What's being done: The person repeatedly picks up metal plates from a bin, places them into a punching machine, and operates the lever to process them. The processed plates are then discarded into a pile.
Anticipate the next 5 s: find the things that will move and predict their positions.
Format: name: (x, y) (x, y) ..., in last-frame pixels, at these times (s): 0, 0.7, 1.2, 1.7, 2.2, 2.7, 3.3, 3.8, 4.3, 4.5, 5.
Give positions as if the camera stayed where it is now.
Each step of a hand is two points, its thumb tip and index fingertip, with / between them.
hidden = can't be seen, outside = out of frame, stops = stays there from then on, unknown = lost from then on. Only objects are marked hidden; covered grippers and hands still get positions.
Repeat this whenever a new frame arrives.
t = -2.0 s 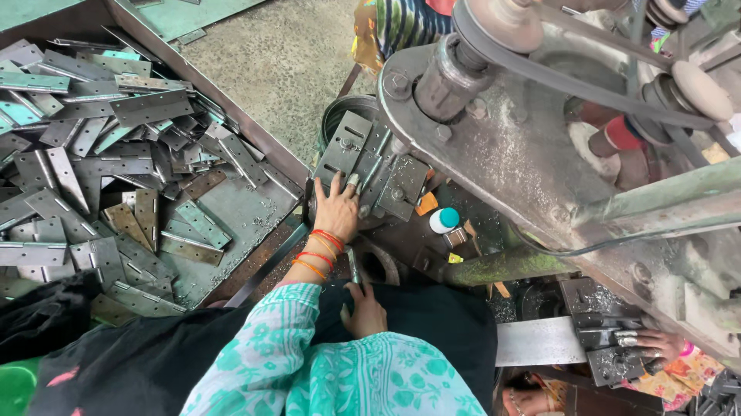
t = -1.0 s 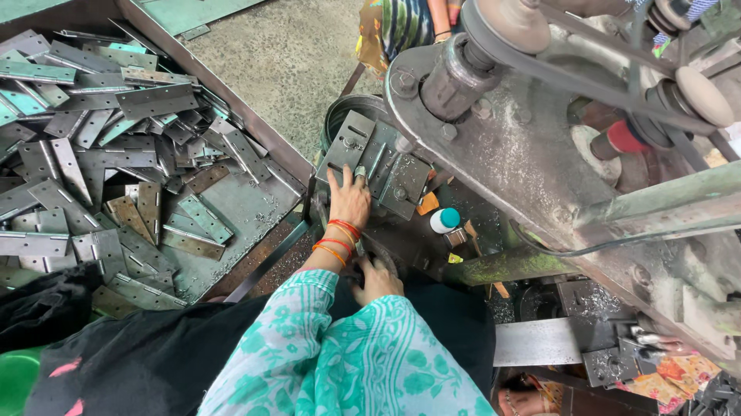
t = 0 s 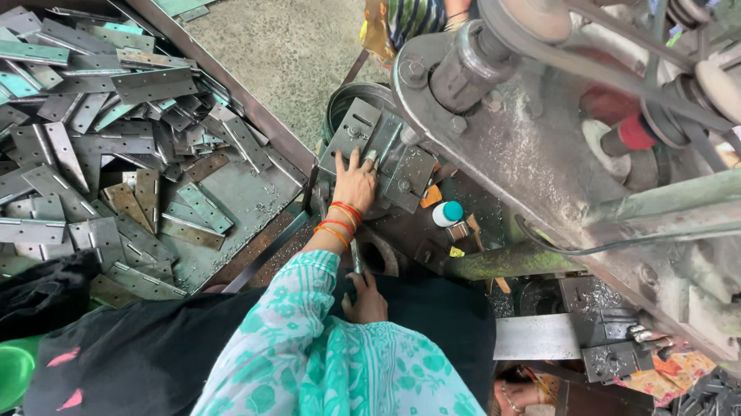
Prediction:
grey steel hinge: (387, 148) (388, 144) (377, 156) (365, 192) (378, 211) (370, 192) (377, 172) (372, 177) (378, 157) stops
left hand: (370, 178)/(373, 164) (375, 163)/(376, 149) (361, 189)/(359, 178) (346, 217)/(347, 200) (341, 208)/(343, 197) (353, 201)/(348, 175) (352, 199)/(361, 185) (351, 204)/(357, 188) (364, 182)/(363, 176) (365, 181)/(364, 172) (361, 188)/(362, 178)
right hand: (343, 301)/(349, 279) (335, 304)/(343, 284) (348, 281)/(353, 262) (345, 284)/(352, 266) (394, 226)/(401, 216) (369, 223)/(372, 214) (346, 296)/(353, 269) (340, 303)/(345, 281) (348, 286)/(353, 266) (348, 286)/(353, 267) (344, 298)/(349, 275)

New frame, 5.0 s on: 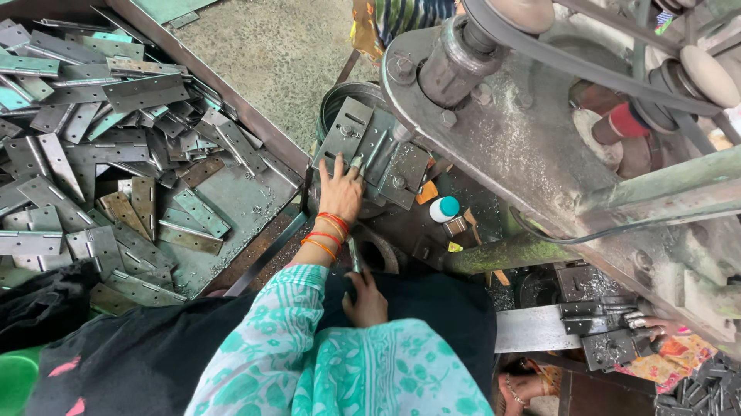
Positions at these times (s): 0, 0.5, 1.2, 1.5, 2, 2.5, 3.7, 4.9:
metal lever with black grip: (353, 255) (356, 243) (356, 241) (354, 253) (354, 243) (358, 247) (347, 240) (349, 241)
grey steel hinge: (376, 153) (379, 150) (381, 149) (384, 141) (380, 139) (386, 133) (382, 140) (382, 140)
teal-tinted steel hinge: (199, 214) (199, 214) (199, 214) (199, 214) (199, 214) (199, 214) (164, 231) (181, 203)
left hand: (358, 187)/(359, 176) (367, 177)/(367, 169) (361, 177)/(366, 168) (364, 175)/(367, 168) (366, 168)/(366, 156) (369, 166)/(370, 153) (217, 221)/(211, 206) (218, 223)/(194, 206)
right hand: (343, 296)/(348, 273) (350, 277)/(355, 258) (349, 276)/(353, 260) (342, 297)/(346, 277) (348, 282)/(352, 263) (348, 286)/(353, 267) (346, 274)/(350, 256) (346, 278)/(350, 259)

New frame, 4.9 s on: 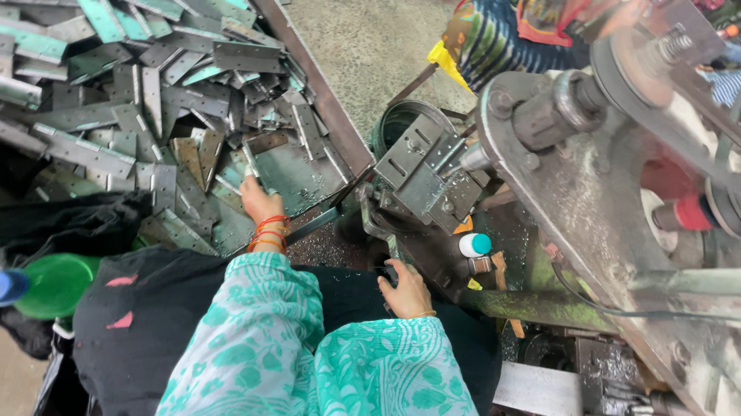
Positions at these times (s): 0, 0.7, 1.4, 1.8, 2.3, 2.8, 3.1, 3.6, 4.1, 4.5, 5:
grey steel hinge: (449, 158) (449, 158) (449, 156) (452, 158) (449, 157) (448, 154) (451, 150) (451, 147) (452, 145) (455, 145) hidden
teal-tinted steel hinge: (250, 168) (433, 185) (440, 185) (446, 181) (441, 179) (437, 179) (440, 177) (439, 175) (439, 172) (441, 171) (437, 177)
left hand: (268, 195)/(252, 173) (391, 215)/(403, 197) (394, 220)/(420, 207) (403, 215)/(423, 192) (405, 211)/(423, 196) (402, 213)/(419, 195) (402, 212)/(422, 195) (403, 212)/(420, 195) (404, 211)/(420, 194) (406, 210)/(422, 192) (402, 208)/(412, 187)
right hand: (380, 279)/(388, 263) (380, 279)/(390, 261) (378, 282)/(391, 262) (378, 282)/(390, 262) (381, 282)/(393, 262) (377, 282)/(387, 263) (373, 291)/(381, 271) (379, 277)/(387, 262) (379, 280)/(386, 261) (370, 294)/(378, 276) (376, 283)/(385, 264)

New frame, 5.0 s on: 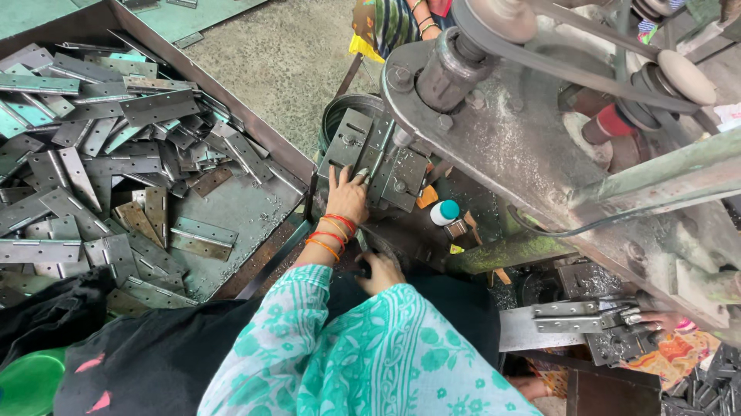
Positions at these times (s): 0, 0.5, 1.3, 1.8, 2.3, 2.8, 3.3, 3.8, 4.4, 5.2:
metal lever with black grip: (361, 240) (363, 246) (361, 241) (361, 254) (364, 243) (363, 237) (363, 246) (360, 259) (362, 240) (366, 240)
teal-tinted steel hinge: (376, 165) (380, 161) (378, 162) (380, 154) (385, 150) (386, 148) (386, 144) (388, 145) (378, 158) (368, 211)
left hand: (362, 202)/(365, 180) (363, 201)/(370, 181) (360, 195)/(359, 189) (366, 180)/(363, 176) (373, 180)/(371, 173) (372, 179)/(372, 168) (375, 164)/(373, 157) (376, 165)/(377, 154) (365, 186)/(360, 183) (344, 213)/(344, 194)
right hand: (358, 280)/(361, 260) (359, 284)/(359, 265) (357, 277)/(359, 259) (352, 295)/(354, 277) (357, 276)/(361, 260) (361, 273)/(362, 255) (357, 283)/(361, 265) (352, 292)/(356, 274) (356, 273)/(360, 255) (380, 229)/(386, 218)

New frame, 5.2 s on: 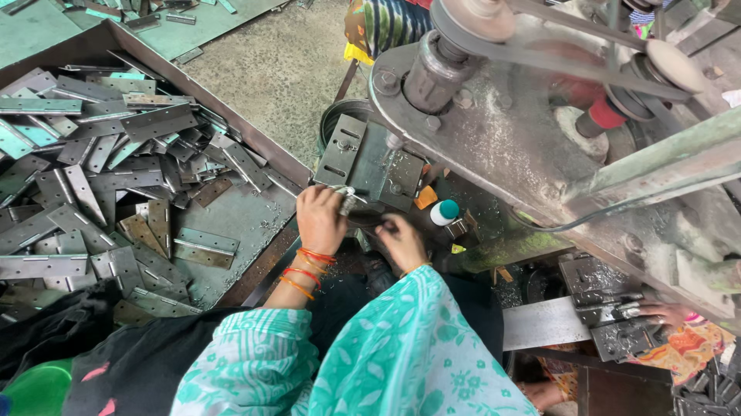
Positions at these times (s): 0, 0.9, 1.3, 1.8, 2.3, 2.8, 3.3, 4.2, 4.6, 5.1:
metal lever with black grip: (364, 242) (364, 242) (361, 263) (363, 240) (363, 251) (361, 253) (363, 257) (352, 241) (356, 241) (357, 241)
teal-tinted steel hinge: (365, 213) (365, 180) (371, 176) (371, 166) (375, 162) (377, 154) (385, 143) (377, 144) stops
brown and teal steel hinge: (205, 247) (205, 247) (205, 247) (205, 247) (205, 247) (205, 247) (205, 247) (204, 238) (243, 219) (245, 206)
left hand: (341, 215)/(340, 197) (359, 216)/(355, 192) (354, 204)/(361, 190) (361, 190)/(363, 178) (362, 188)/(362, 180) (366, 182)/(366, 167) (377, 167)/(374, 160) (228, 245)/(197, 234) (247, 234)/(215, 211) (248, 215)/(214, 196)
right hand: (378, 230)/(383, 219) (364, 227)/(368, 211) (354, 300)/(358, 276) (360, 274)/(366, 255) (358, 289)/(361, 265) (351, 297)/(354, 276) (356, 296)/(359, 276) (356, 272)/(360, 252) stops

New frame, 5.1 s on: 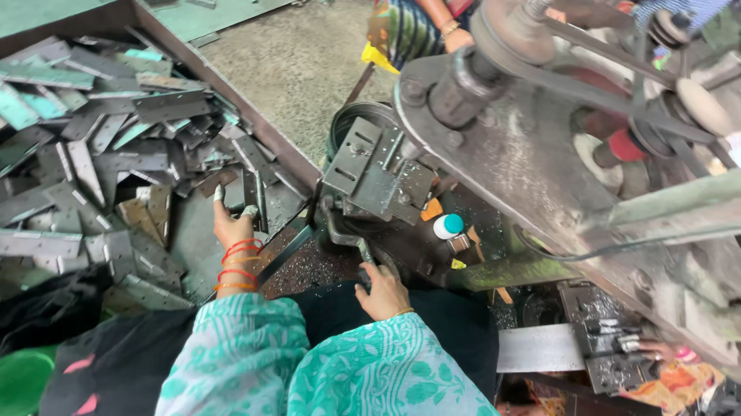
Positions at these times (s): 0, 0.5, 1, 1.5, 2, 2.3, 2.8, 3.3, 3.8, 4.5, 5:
metal lever with black grip: (364, 250) (363, 248) (363, 251) (359, 263) (361, 266) (364, 261) (359, 270) (366, 250) (362, 265) (361, 251) (362, 253)
brown and teal steel hinge: (252, 201) (382, 188) (382, 184) (383, 179) (386, 168) (388, 168) (389, 167) (394, 152) (395, 148) (374, 196) (374, 221)
left hand: (254, 210)/(222, 186) (362, 198)/(360, 173) (357, 212)/(364, 197) (361, 205)/(364, 197) (374, 191)/(372, 187) (374, 192)/(375, 182) (379, 188)/(380, 176) (384, 175)/(382, 165) (382, 175)/(380, 165) (349, 227)/(355, 213) (345, 216)/(346, 203)
right hand: (357, 287)/(362, 264) (356, 287)/(364, 263) (353, 291)/(365, 265) (350, 304)/(356, 282) (350, 299)/(355, 279) (354, 299)/(359, 275) (348, 306)/(352, 285) (356, 283)/(363, 266) (350, 300)/(358, 279) (352, 284)/(360, 263) (386, 244)/(399, 225)

